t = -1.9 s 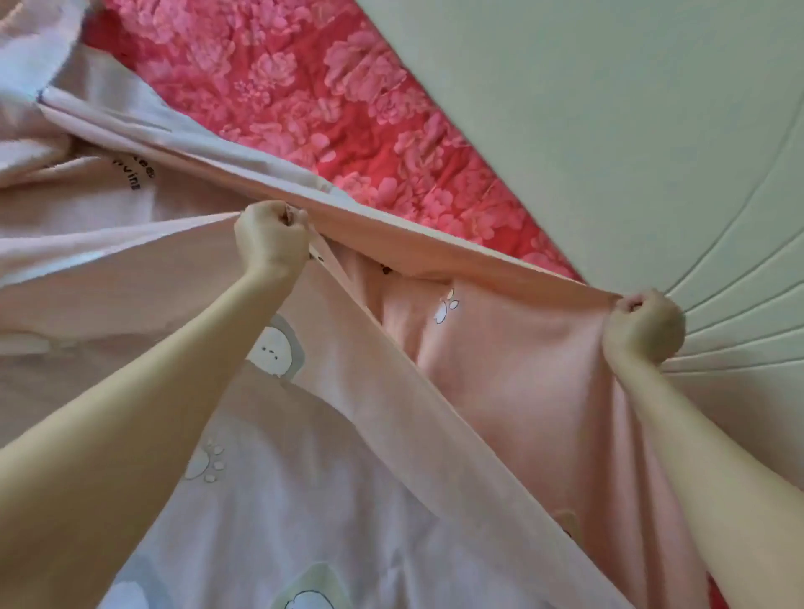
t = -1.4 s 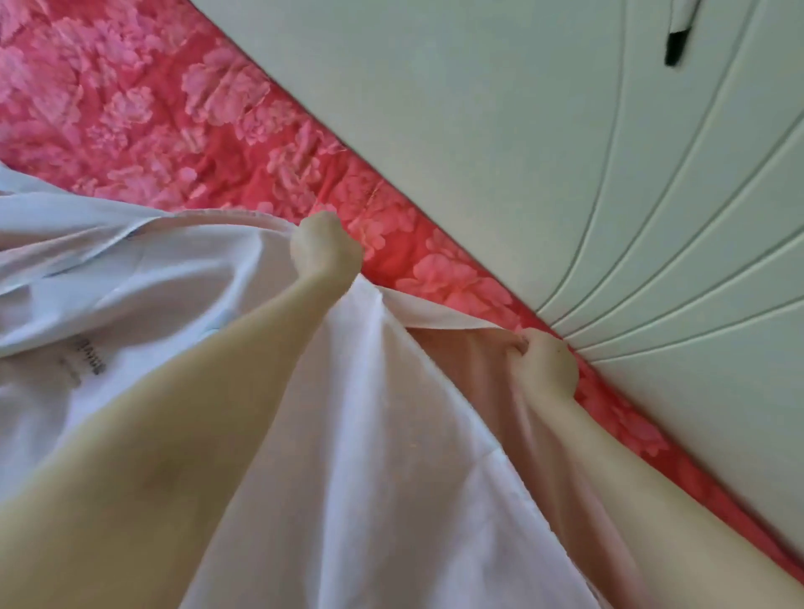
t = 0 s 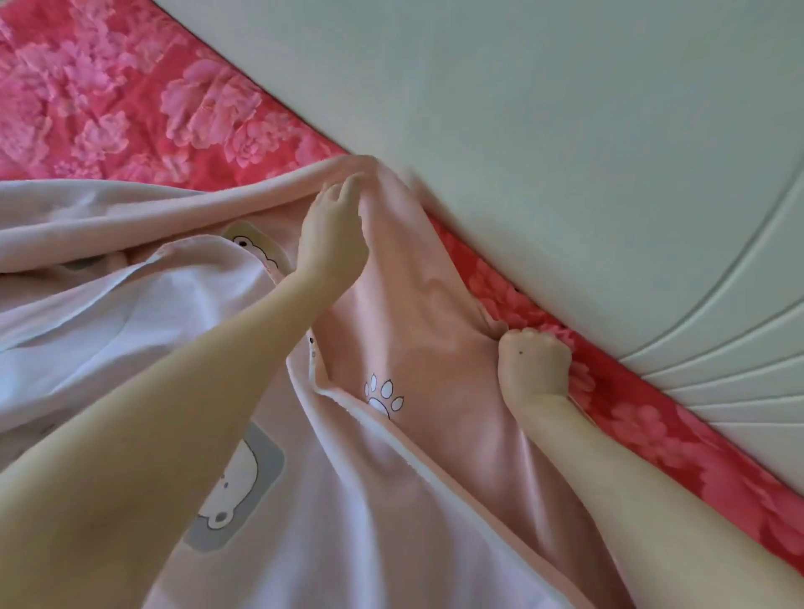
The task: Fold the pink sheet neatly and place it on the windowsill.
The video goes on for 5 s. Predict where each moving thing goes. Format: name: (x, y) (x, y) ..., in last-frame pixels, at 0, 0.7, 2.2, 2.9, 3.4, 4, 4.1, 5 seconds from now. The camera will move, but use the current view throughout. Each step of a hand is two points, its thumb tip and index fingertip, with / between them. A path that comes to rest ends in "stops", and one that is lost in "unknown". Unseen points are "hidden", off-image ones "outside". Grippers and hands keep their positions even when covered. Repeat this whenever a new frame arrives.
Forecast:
pink bear-print sheet: (327, 427) (344, 598) outside outside outside outside outside outside
left hand: (344, 223)/(363, 180) (445, 502)/(456, 472) outside outside outside outside outside outside
right hand: (526, 350)/(519, 372) outside outside outside outside outside outside outside

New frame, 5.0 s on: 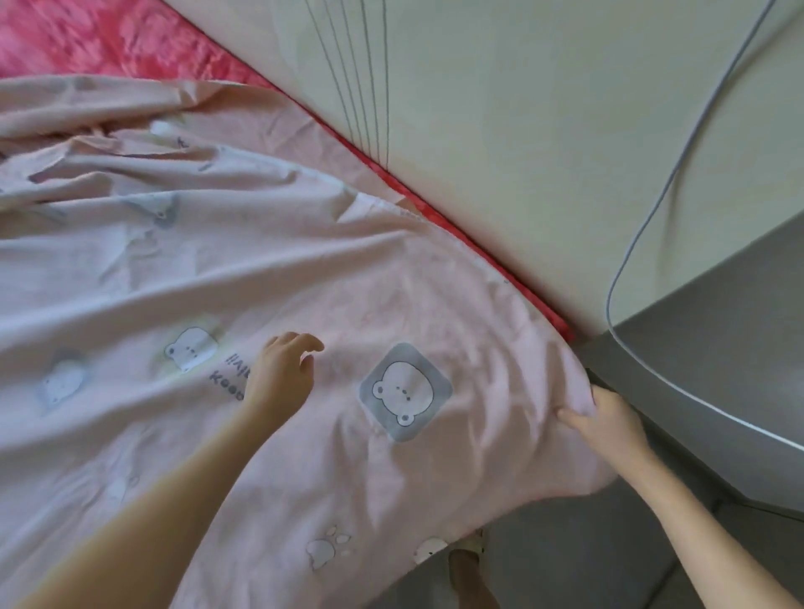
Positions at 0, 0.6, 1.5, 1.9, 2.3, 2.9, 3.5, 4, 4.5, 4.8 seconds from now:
pink bear-print sheet: (232, 326) outside hidden outside outside outside outside outside outside outside
left hand: (303, 354)/(316, 346) outside unknown
right hand: (559, 411)/(565, 414) outside unknown

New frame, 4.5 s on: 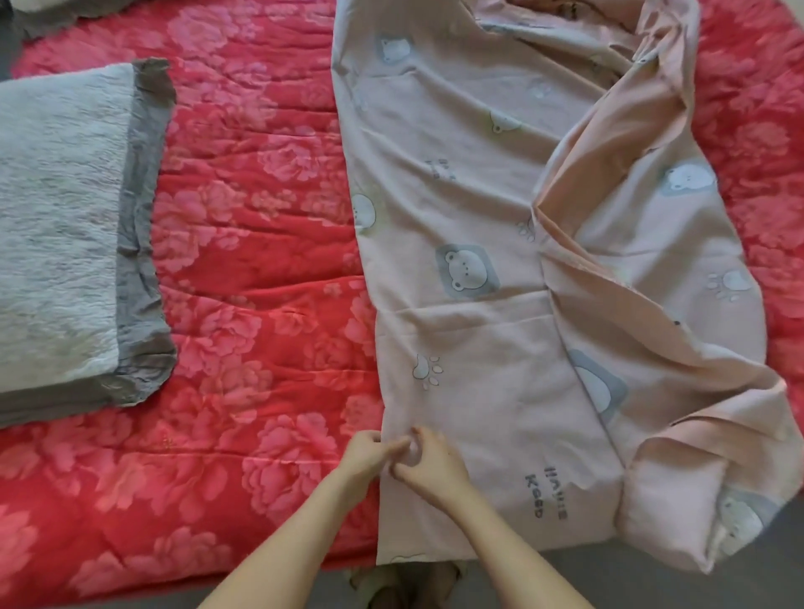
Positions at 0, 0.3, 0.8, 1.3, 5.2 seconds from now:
pink bear-print sheet: (540, 270) (528, 254) (291, 277) (296, 255) (320, 111)
left hand: (410, 444)/(407, 451) (377, 429)/(359, 443) outside outside outside
right hand: (393, 461)/(416, 425) (354, 457)/(367, 439) outside (370, 375)/(413, 358) outside

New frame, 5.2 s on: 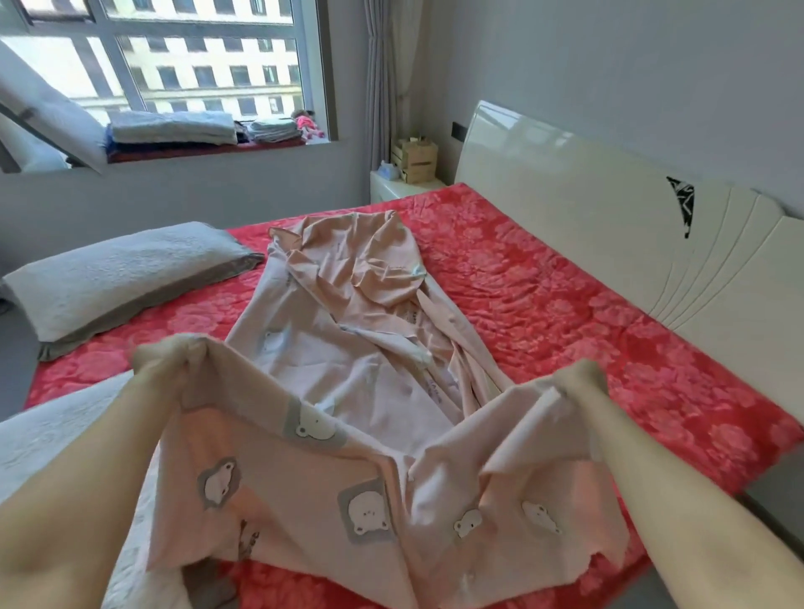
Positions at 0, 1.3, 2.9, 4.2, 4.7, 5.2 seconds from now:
pink bear-print sheet: (371, 408) (398, 309) (379, 292) (398, 283) (399, 296) (417, 226)
left hand: (198, 341)/(179, 346) (391, 307)/(393, 314) (383, 277)/(377, 273) (397, 287)/(396, 293) (396, 297)/(400, 293) (365, 209)/(367, 217)
right hand: (559, 384)/(575, 385) (489, 311)/(487, 310) (430, 292)/(433, 296) (459, 256)/(451, 256) (462, 280)/(457, 277) (471, 176)/(469, 171)

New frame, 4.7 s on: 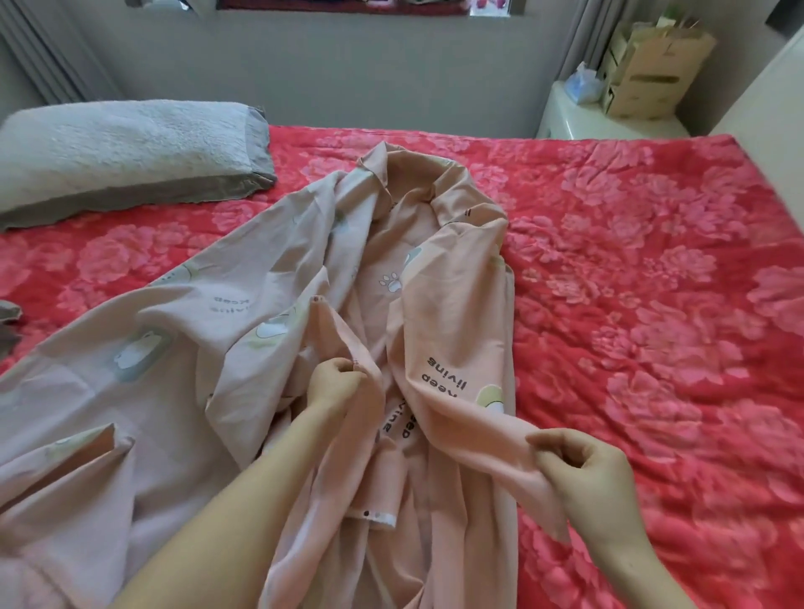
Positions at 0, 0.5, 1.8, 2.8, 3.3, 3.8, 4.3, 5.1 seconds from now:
pink bear-print sheet: (333, 402) (209, 289) hidden hidden hidden hidden hidden hidden
left hand: (360, 381)/(367, 378) (174, 114)/(192, 152) unknown
right hand: (538, 451)/(522, 440) outside unknown

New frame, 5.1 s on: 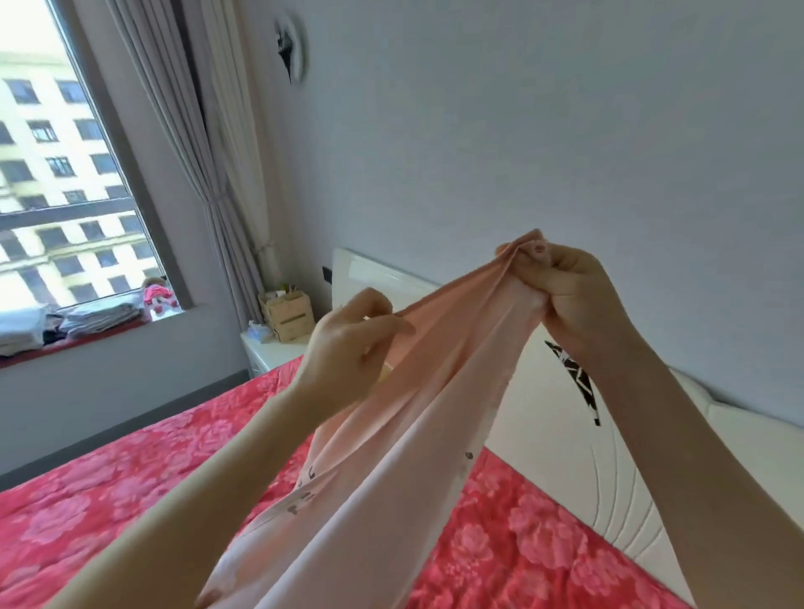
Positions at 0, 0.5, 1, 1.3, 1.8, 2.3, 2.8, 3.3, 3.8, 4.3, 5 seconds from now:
pink bear-print sheet: (371, 483) (391, 500) (381, 525) (340, 500) outside outside outside outside outside outside (358, 600)
left hand: (387, 320)/(407, 323) (433, 390)/(411, 399) (401, 412)/(376, 416) (405, 317)/(365, 331) (407, 443)/(374, 440) outside outside outside (329, 504)/(331, 510) (343, 523)/(339, 512) (345, 496)/(350, 484)
right hand: (510, 261)/(494, 262) (532, 243)/(511, 250) (584, 271)/(560, 286) (556, 294)/(568, 327) (391, 436)/(438, 441) (551, 481)/(588, 492) outside (578, 559)/(547, 554) (564, 513)/(543, 510) (536, 487)/(523, 481) (533, 468)/(518, 461)

